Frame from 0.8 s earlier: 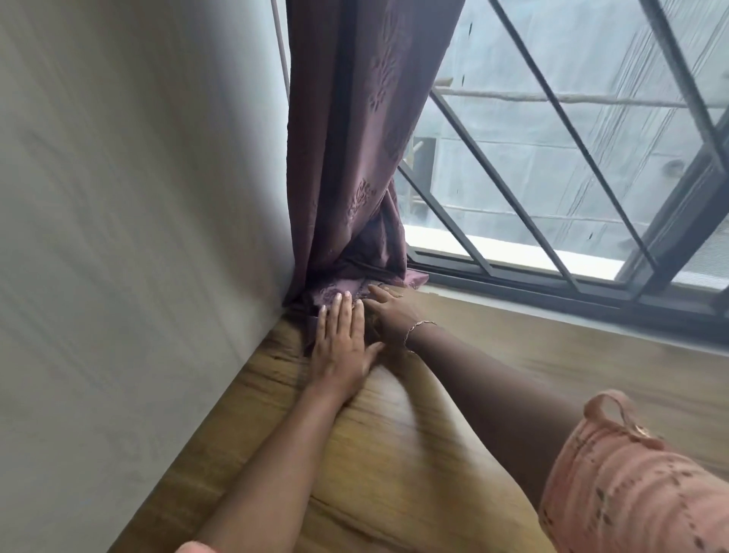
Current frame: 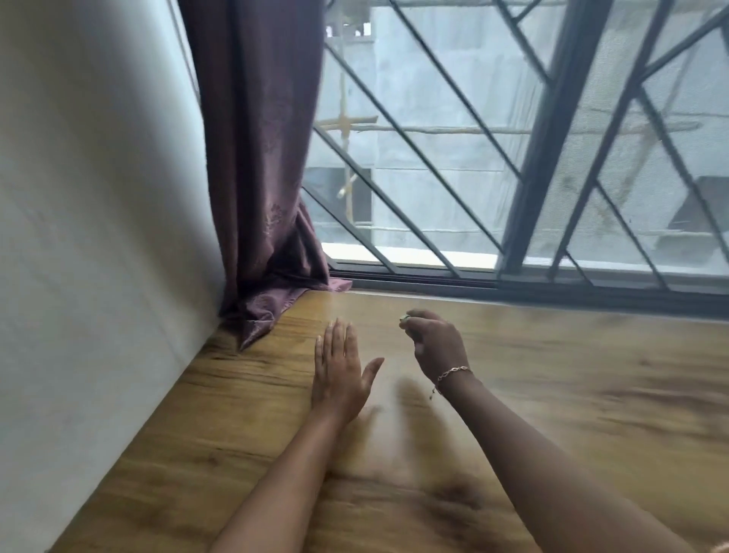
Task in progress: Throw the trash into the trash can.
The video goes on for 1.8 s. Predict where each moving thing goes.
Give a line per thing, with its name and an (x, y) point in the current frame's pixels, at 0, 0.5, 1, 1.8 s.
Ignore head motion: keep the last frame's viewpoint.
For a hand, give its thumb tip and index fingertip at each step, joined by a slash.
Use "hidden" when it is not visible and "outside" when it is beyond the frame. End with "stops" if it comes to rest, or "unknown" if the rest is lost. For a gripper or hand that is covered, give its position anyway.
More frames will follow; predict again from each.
small green candy wrapper: (404, 318) (700, 478) hidden hidden
left hand: (388, 353)/(350, 323) (718, 523)/(622, 464) unknown
right hand: (411, 326)/(399, 323) (726, 514)/(703, 489) unknown

